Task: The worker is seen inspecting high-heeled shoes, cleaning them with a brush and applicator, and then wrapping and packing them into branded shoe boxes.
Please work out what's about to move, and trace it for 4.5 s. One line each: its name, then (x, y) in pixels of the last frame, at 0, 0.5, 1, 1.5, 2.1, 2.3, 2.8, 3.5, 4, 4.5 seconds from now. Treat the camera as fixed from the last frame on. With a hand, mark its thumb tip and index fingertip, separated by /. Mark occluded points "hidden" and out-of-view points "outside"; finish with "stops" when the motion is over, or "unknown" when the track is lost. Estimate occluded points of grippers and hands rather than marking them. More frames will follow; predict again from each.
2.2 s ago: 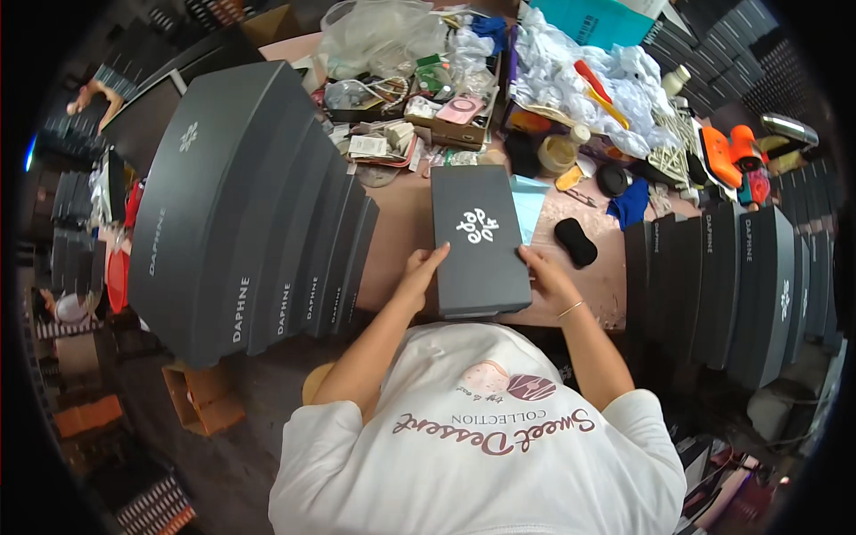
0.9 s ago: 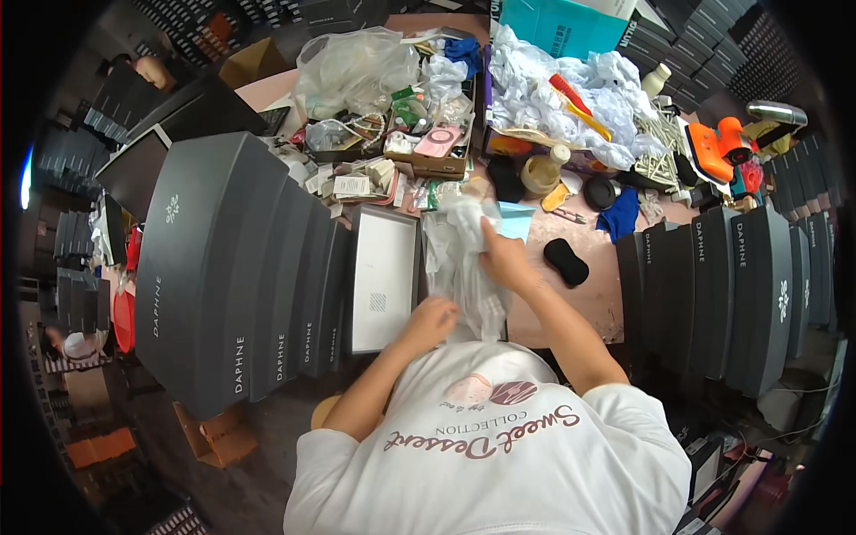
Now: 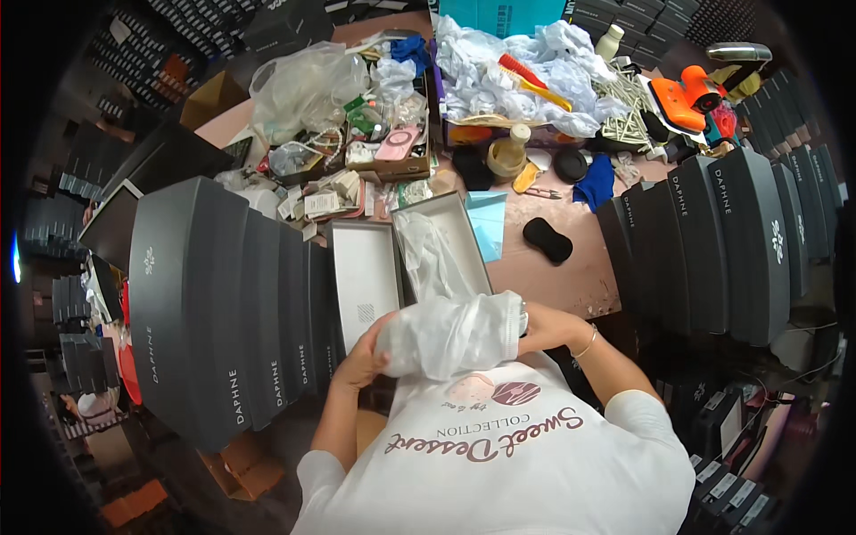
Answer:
silver jeweled high-heeled shoe: (519, 316) (592, 282) (576, 310) (571, 253) (511, 237) stops
silver jeweled high-heeled shoe: hidden hidden hidden hidden hidden hidden hidden hidden (364, 321) (393, 330)
white translucent shoe bag: (451, 336) (493, 297) (468, 289) (372, 248) (370, 289) (352, 312) stops
white translucent shoe bag: (431, 257) (431, 257) (431, 257) (431, 257) (427, 269) (427, 262) (438, 208) (389, 315) (308, 345) (348, 356)
crumpled white stuffing paper: hidden hidden hidden (567, 240) (508, 237) stops
left hand: (389, 343)/(399, 316) (382, 281)/(398, 268) (373, 240)/(398, 235) (246, 268)/(260, 259) (403, 303)/(398, 307) (396, 280)/(376, 261) (420, 190)/(394, 140) (333, 304)/(344, 288) (292, 379)/(280, 362) (393, 353)/(373, 340)
right hand: (504, 348)/(485, 318) (586, 293)/(563, 274) (565, 326)/(545, 294) (595, 297)/(586, 273) (442, 291)/(448, 268) (439, 291)/(441, 273) (469, 268)/(466, 232) (477, 283)/(475, 270) (422, 269)/(424, 263) (433, 251)/(426, 247)

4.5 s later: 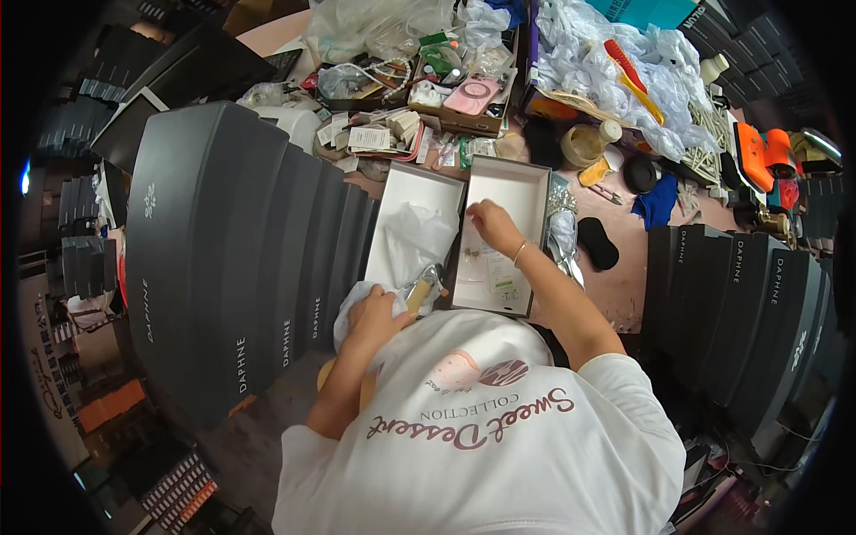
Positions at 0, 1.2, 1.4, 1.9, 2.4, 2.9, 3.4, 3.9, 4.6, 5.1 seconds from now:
silver jeweled high-heeled shoe: (417, 292) (471, 260) (521, 282) (531, 286) (469, 234) (433, 255) (441, 255) (489, 244) (516, 223) (516, 223)
white translucent shoe bag: (364, 310) (415, 309) (472, 283) (492, 217) (533, 180) (531, 186) (404, 212) stops
crumpled white stuffing paper: hidden hidden hidden (528, 273) (476, 232) (436, 260) (440, 256) (576, 264) (566, 264) (579, 291)
left hand: (412, 316)/(392, 297) (460, 287)/(454, 269) (512, 305)/(508, 284) (426, 233)/(422, 221) (437, 220)/(458, 212) (423, 246)/(447, 240) (415, 248)/(432, 233) (483, 232)/(482, 223) (541, 259)/(554, 232) (568, 245)/(569, 222)
right hand: (477, 217)/(471, 210) (655, 382)/(649, 377) (638, 361)/(626, 358) (556, 310)/(558, 292) (518, 324)/(529, 279) (523, 188)/(514, 171) (474, 249)/(462, 233) (581, 237)/(587, 228) (567, 234)/(567, 232) (602, 253)/(598, 255)

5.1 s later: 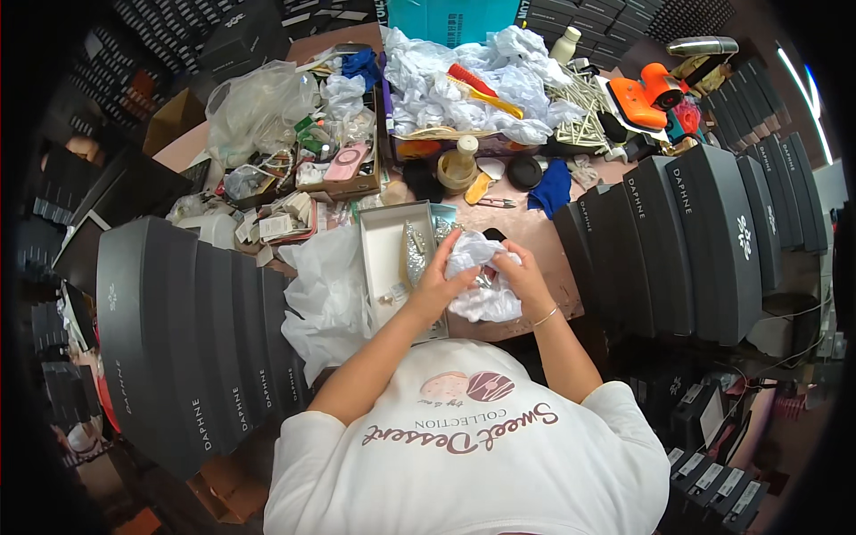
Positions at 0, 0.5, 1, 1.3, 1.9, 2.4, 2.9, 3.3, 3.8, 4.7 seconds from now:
white translucent shoe bag: (329, 281) (329, 281) (357, 293) (428, 311) (428, 311) (428, 311) (432, 304) (437, 271) (400, 313) (382, 325)
crumpled white stuffing paper: (484, 294) (458, 293) (494, 315) (427, 276) (402, 248) (415, 220) (414, 111) (425, 106) hidden hidden
crumpled white stuffing paper: (471, 254) (427, 270) hidden hidden hidden hidden hidden hidden hidden hidden
left hand: (459, 258)/(459, 239) (406, 273)/(415, 271) (317, 254)/(327, 242) (410, 294)/(396, 261) (328, 264)/(335, 250) (411, 239)/(414, 208) (422, 133)/(402, 132) (434, 179)/(425, 134) (389, 289)/(387, 287) (306, 313)/(304, 306)
right hand: (498, 254)/(496, 258) (456, 294)/(448, 271) (484, 260)/(477, 265) (440, 237)/(442, 226) (497, 222)/(496, 224) (467, 249)/(465, 239) (475, 322)/(470, 295) (466, 301)/(459, 284) (443, 296)/(438, 265) (501, 309)/(503, 306)

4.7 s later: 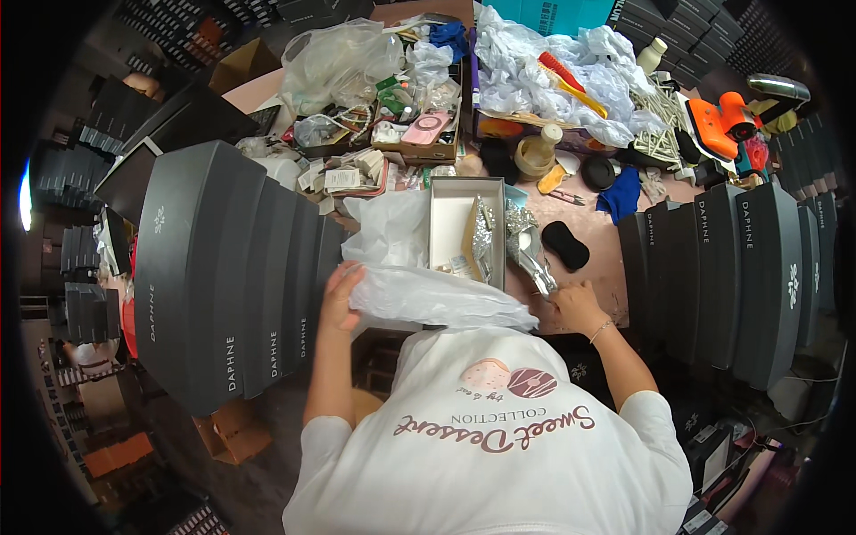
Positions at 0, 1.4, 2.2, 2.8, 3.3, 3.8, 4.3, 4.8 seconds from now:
silver jeweled high-heeled shoe: (530, 251) (434, 279) (455, 306) (453, 293) (457, 308) (458, 301) (453, 299) (462, 319)
white translucent shoe bag: (435, 297) (385, 236) stops
small white wiping cloth: hidden hidden (564, 199) hidden hidden hidden (524, 171) (479, 256)
yellow rubber cleaning pad: (551, 178) (551, 178) hidden hidden (583, 130) (593, 211) hidden hidden
clear bottle with white cap: (539, 151) (539, 151) (539, 151) (539, 151) (550, 149) (572, 177) (539, 152) (539, 152)
left hand: (360, 272)/(359, 264) (440, 217)/(471, 224) (466, 249)/(493, 260) (454, 239)/(487, 250) (455, 252)/(485, 255) (454, 241)/(487, 244) (432, 241)/(467, 238) (457, 264)/(480, 254)
right hand: (552, 303)/(555, 301) (527, 256)/(524, 244) (564, 193)/(558, 184) (555, 135)/(557, 119) (570, 144)/(580, 124) (610, 198)/(611, 194) (534, 187)/(531, 176) (476, 280)/(487, 278)

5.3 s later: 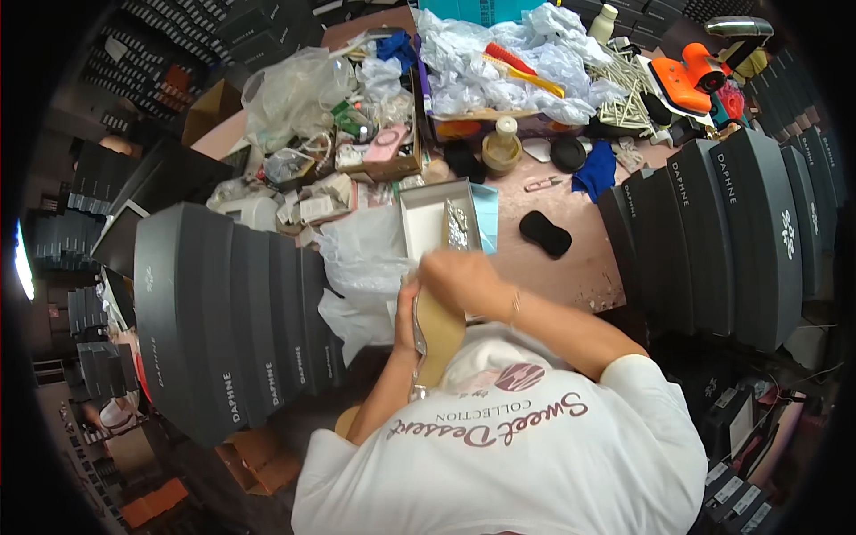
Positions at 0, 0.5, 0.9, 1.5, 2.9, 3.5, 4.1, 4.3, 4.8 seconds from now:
silver jeweled high-heeled shoe: (437, 332) (429, 329) (430, 327) (421, 323) hidden (371, 284) stops
silver jeweled high-heeled shoe: (456, 230) (456, 230) (456, 230) (456, 230) (416, 279) (433, 310) (433, 325) (427, 319) (426, 314)
small white wiping cloth: (444, 263) (439, 260) (436, 258) hidden (460, 310) (435, 313) (427, 256) (442, 244) (478, 215)
left hand: (410, 283)/(440, 270) (408, 281)/(439, 266) (406, 281)/(443, 273) (397, 281)/(433, 270) (367, 228)/(418, 226) (409, 259)/(447, 252) (415, 273)/(453, 269) stops
right hand: (431, 295)/(435, 287) (443, 318)/(444, 309) (451, 334)/(450, 329) (422, 334)/(416, 318) (438, 281)/(441, 296) (447, 296)/(449, 288) (427, 301)/(432, 296) (425, 323)/(431, 317) (451, 327)/(456, 321)

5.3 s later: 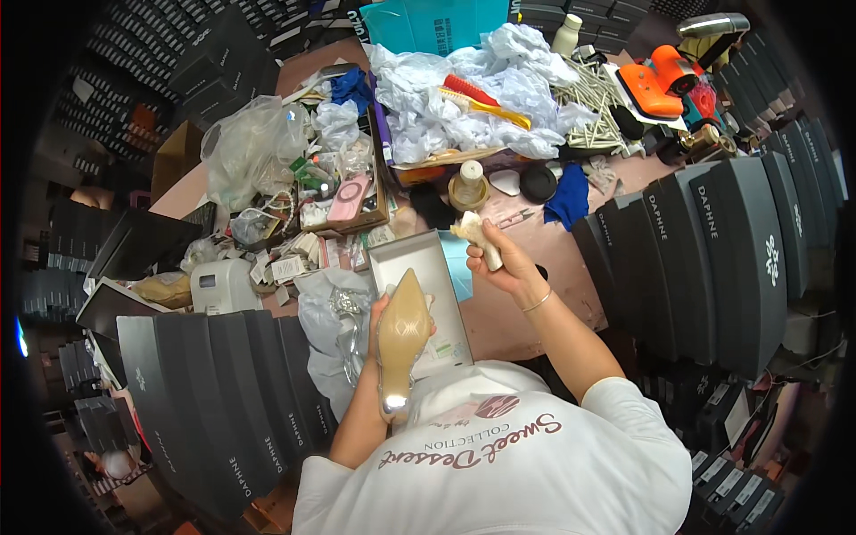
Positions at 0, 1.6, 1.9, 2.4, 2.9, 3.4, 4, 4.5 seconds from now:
silver jeweled high-heeled shoe: (401, 341) (413, 334) (417, 356) (425, 371) (421, 369) (411, 348) (419, 353) (416, 346)
yellow rubber cleaning pad: hidden (477, 154) (421, 340) (425, 351) (430, 362) (406, 322) (398, 361) (416, 326)
left hand: (380, 294)/(419, 288) (395, 284)/(432, 278) (405, 307)/(437, 300) (408, 327)/(440, 319) (395, 325)/(435, 315) (386, 295)/(422, 285) (393, 304)/(423, 301) (393, 290)/(425, 285)
right hand: (483, 223)/(473, 226) (479, 170)/(480, 154) (435, 334)/(435, 322) (430, 358)/(435, 354) (441, 362)/(443, 356) (415, 339)/(420, 330) (427, 378)/(411, 374) (436, 342)/(425, 336)

